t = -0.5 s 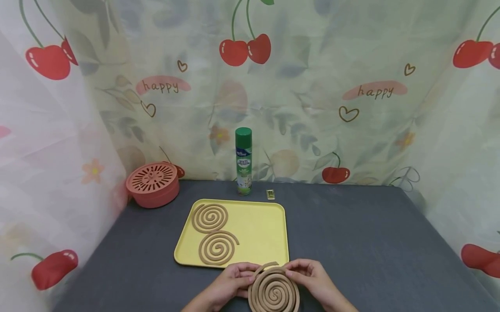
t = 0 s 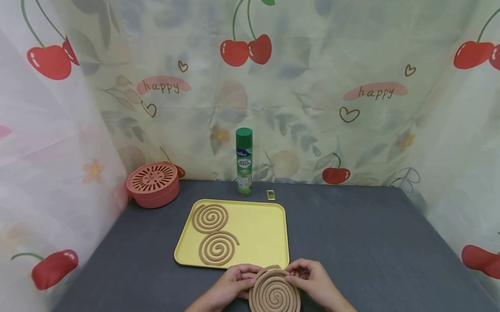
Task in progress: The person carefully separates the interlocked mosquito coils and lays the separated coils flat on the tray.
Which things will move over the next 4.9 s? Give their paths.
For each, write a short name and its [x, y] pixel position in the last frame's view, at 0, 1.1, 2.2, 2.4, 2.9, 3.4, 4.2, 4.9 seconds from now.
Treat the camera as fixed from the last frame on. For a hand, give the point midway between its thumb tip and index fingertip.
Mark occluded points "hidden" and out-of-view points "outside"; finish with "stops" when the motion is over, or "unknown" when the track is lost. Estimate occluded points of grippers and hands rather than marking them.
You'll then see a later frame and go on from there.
brown spiral mosquito coil: [274, 294] [273, 293] [272, 292] [272, 292] [274, 280] [261, 260] [248, 222] [246, 221]
brown spiral mosquito coil: [276, 296] [275, 295] [274, 296] [274, 296] [277, 288] [285, 278] [287, 276] [288, 275]
left hand: [262, 272] [261, 271] [261, 271] [261, 272] [258, 264] [248, 239] [233, 209] [233, 207]
right hand: [284, 270] [285, 271] [285, 280] [286, 280] [293, 269] [298, 267] [300, 265] [302, 265]

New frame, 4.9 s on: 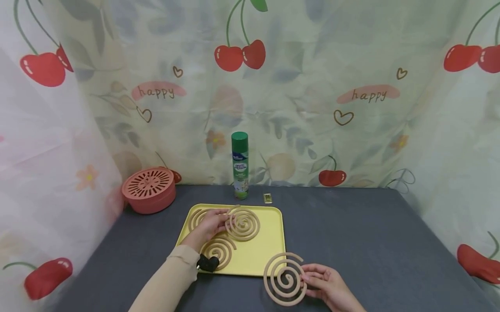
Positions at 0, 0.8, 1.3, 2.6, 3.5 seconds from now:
brown spiral mosquito coil: [285, 279] [285, 279] [283, 278] [262, 254] [262, 256]
left hand: [229, 211] [228, 210] [230, 208] [210, 206] [199, 217]
right hand: [299, 268] [299, 268] [297, 267] [274, 243] [280, 244]

